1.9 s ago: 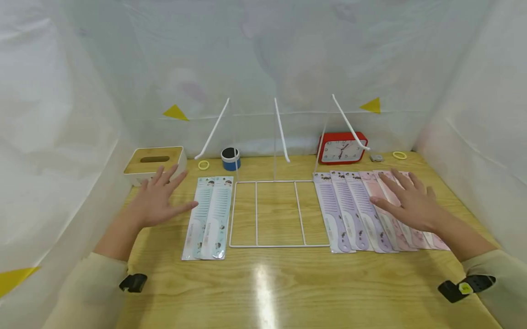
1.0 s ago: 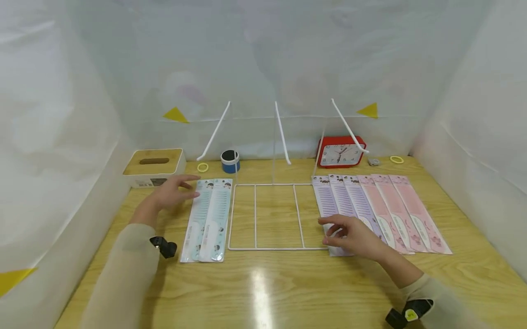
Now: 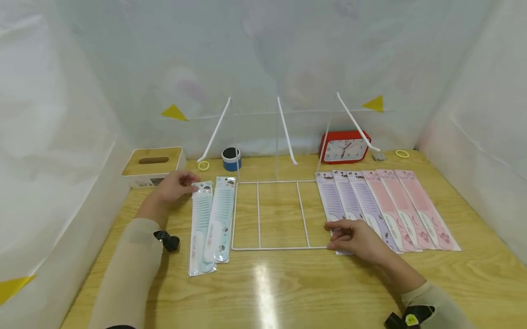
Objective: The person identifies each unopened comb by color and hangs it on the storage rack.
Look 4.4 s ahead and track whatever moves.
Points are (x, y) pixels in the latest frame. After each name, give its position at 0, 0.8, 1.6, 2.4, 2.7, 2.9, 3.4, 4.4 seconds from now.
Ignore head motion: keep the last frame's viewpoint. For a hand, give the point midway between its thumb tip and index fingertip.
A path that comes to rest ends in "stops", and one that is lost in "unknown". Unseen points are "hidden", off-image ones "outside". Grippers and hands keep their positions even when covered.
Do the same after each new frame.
packaged mint green comb: (201, 228) (191, 243) (210, 215) (219, 194) (226, 176) (229, 176) (231, 171) (237, 157)
left hand: (200, 185) (178, 188) (169, 176) (193, 153) (202, 138) (203, 136) (208, 129) (218, 114)

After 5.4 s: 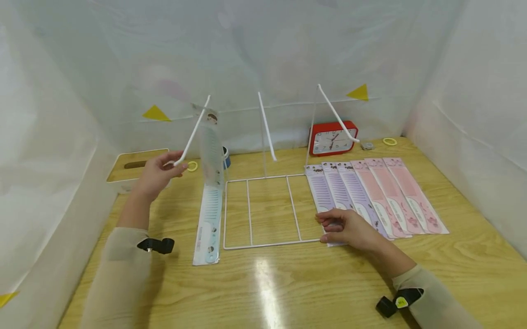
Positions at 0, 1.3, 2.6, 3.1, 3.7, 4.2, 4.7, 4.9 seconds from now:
packaged mint green comb: (208, 221) (208, 249) (200, 218) (198, 209) (215, 173) (214, 163) (212, 159) (212, 153)
left hand: (189, 158) (205, 201) (163, 172) (168, 161) (190, 130) (194, 119) (191, 121) (184, 138)

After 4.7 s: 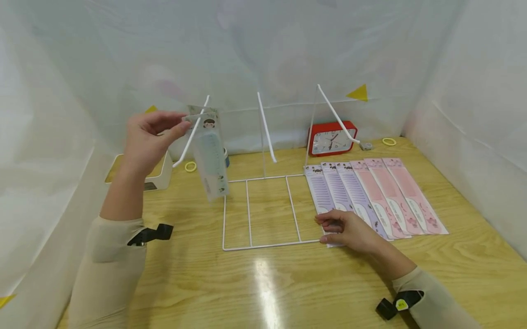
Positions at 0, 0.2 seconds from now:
left hand: (189, 122) (182, 139)

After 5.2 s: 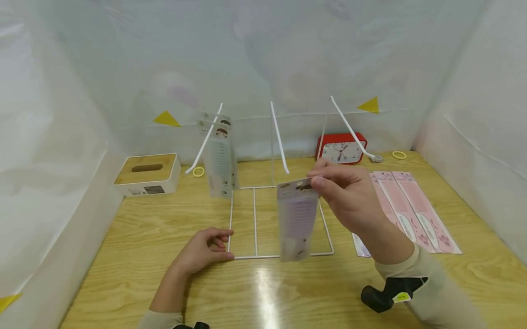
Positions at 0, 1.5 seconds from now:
packaged purple comb: (297, 220) (274, 163)
right hand: (315, 180) (285, 124)

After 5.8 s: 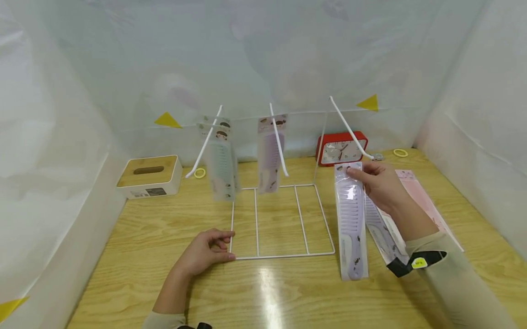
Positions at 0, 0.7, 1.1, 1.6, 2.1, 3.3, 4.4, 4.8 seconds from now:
packaged purple comb: (352, 221) (316, 221) (291, 213) (288, 208) (266, 168) (270, 157) stops
right hand: (350, 169) (323, 187) (294, 178) (287, 163) (282, 131) (323, 176) (354, 183) (353, 181)

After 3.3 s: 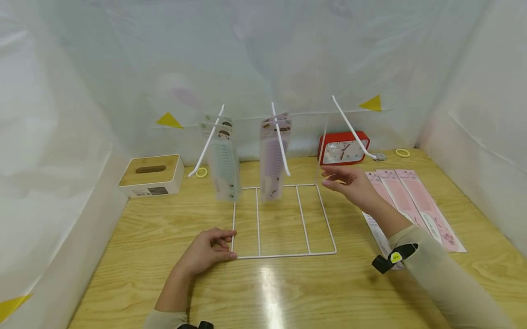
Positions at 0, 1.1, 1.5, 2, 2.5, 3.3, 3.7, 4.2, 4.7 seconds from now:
packaged purple comb: (378, 231) (377, 223) (377, 227) (361, 228) (357, 226) (322, 218) (300, 216) (293, 206) (282, 177)
right hand: (325, 176) (355, 183) (354, 180) (352, 175) (351, 166) (331, 182) (307, 177) (296, 165) (289, 138)

